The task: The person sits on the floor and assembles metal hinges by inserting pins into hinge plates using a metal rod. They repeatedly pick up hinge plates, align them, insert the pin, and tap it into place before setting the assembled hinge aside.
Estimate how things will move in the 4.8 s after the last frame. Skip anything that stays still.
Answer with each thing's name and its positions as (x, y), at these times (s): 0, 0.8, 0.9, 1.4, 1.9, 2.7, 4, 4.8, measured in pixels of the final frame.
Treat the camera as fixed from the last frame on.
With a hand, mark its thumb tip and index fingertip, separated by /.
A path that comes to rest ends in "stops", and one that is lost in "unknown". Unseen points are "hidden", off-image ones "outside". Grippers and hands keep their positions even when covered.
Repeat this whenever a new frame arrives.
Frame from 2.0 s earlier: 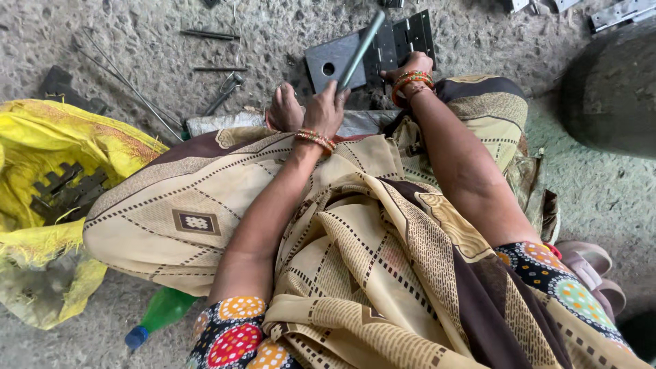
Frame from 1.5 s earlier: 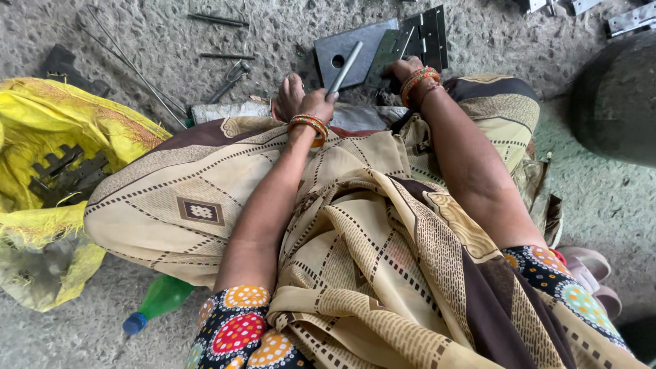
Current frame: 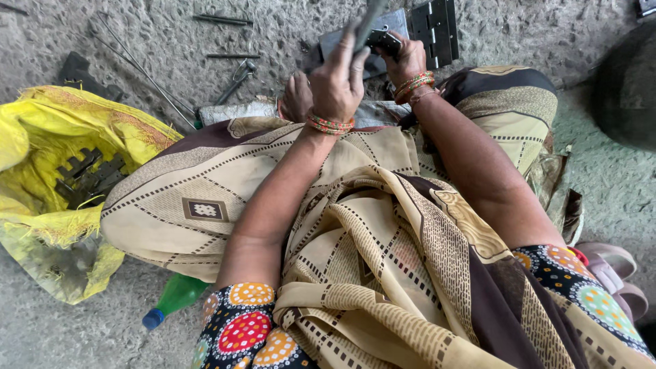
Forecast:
thick metal rod: (367, 23) (228, 66) (220, 69) (217, 44) outside stops
steel hinge: (382, 43) (412, 22) (423, 30) (428, 35) (428, 35) (428, 35) (428, 35) hidden
steel hinge: hidden hidden hidden hidden outside (292, 0) (372, 26) (419, 31)
left hand: (359, 53)/(350, 25) (259, 76)/(255, 76) (262, 77)/(252, 72) (262, 71)/(246, 62) outside (292, 6)/(296, 10) (360, 58)/(357, 50) (355, 69)/(358, 65)
right hand: (379, 51)/(380, 42) (420, 28)/(432, 23) (432, 29)/(445, 22) (442, 4)/outside outside outside (369, 39)/(373, 18) (418, 22)/outside

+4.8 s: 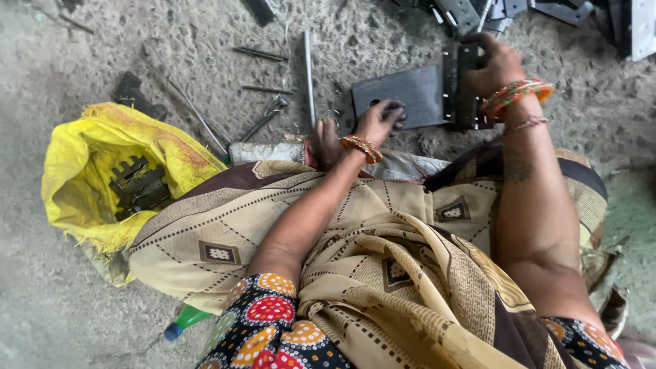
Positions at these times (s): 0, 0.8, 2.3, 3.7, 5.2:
thick metal rod: (309, 80) (309, 80) (309, 80) (309, 80) outside
steel hinge: (466, 84) (481, 73) stops
steel hinge: hidden hidden (279, 48) (379, 80) (407, 71)
left hand: (401, 108)/(404, 104) (351, 5)/(346, 4) (322, 60)/(298, 44) (347, 59)/(339, 47) (259, 43)/(268, 31)
right hand: (468, 71)/(469, 43) (509, 41)/(513, 15) (433, 73)/(423, 58) (434, 44)/(410, 62) (410, 77)/(408, 63)

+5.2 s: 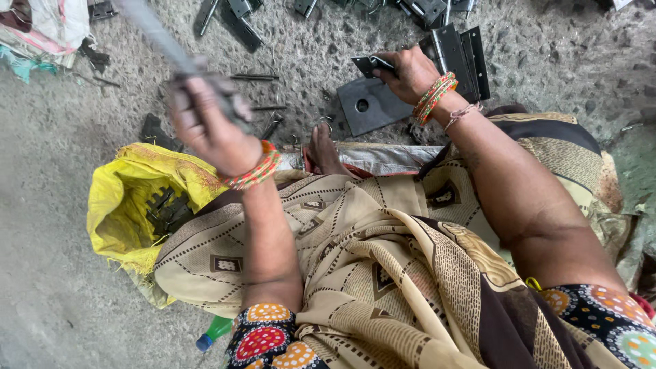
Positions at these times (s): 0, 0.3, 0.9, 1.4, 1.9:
thick metal rod: (169, 49) (92, 197) (69, 121) (372, 62) (113, 280)
left hand: (199, 89)/(207, 74) (200, 158)/(178, 121) (93, 145)/(131, 114) (360, 107)/(354, 95) (216, 210)/(226, 159)

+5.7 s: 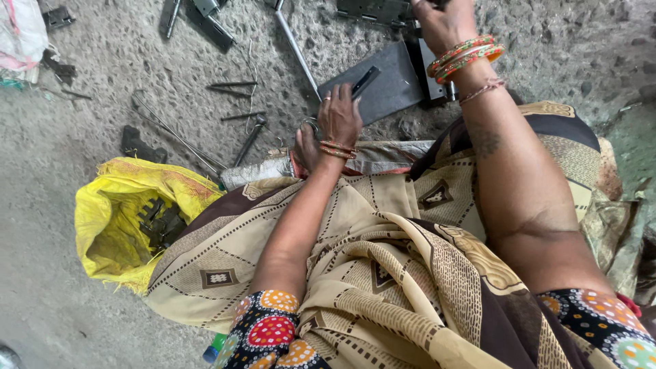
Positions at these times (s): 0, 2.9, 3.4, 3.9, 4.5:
steel hinge: (364, 82) (355, 61) (355, 74) (368, 54) (356, 68)
left hand: (354, 95)/(346, 84) (339, 83)/(333, 66) (350, 95)/(345, 84) (350, 64)/(358, 60) (327, 73)/(344, 80)

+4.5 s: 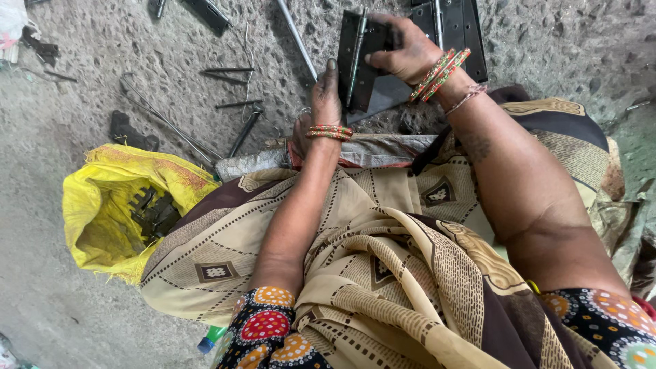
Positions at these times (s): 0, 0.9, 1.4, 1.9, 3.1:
thick metal rod: (297, 39) (297, 39) (301, 42) (287, 45) (93, 118)
steel hinge: (359, 59) (364, 63) (369, 50) (362, 48) (364, 50)
left hand: (329, 64)/(346, 71) (367, 72)/(353, 51) (320, 76)/(307, 76) (291, 59)/(303, 67) (205, 140)/(177, 102)
right hand: (367, 59)/(367, 18) (370, 74)/(359, 57) (365, 57)/(353, 39) (365, 57)/(353, 38) (367, 58)/(357, 42)

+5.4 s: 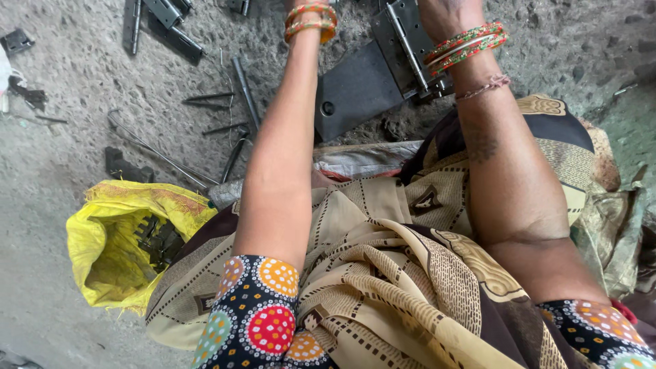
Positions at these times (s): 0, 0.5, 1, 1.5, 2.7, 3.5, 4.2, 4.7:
thick metal rod: (246, 94) (246, 94) (246, 94) (246, 94) (246, 94) (235, 78) (246, 48) (220, 51)
steel hinge: hidden (217, 46) (336, 71) (364, 72) (376, 49) (362, 32) (353, 22) (355, 30)
left hand: outside (232, 52)/(225, 44) (338, 99)/(324, 93) (375, 84)/(357, 72) (368, 52)/(364, 57) (303, 72)/(284, 65) (277, 73)/(270, 72) (258, 53)/(264, 51)

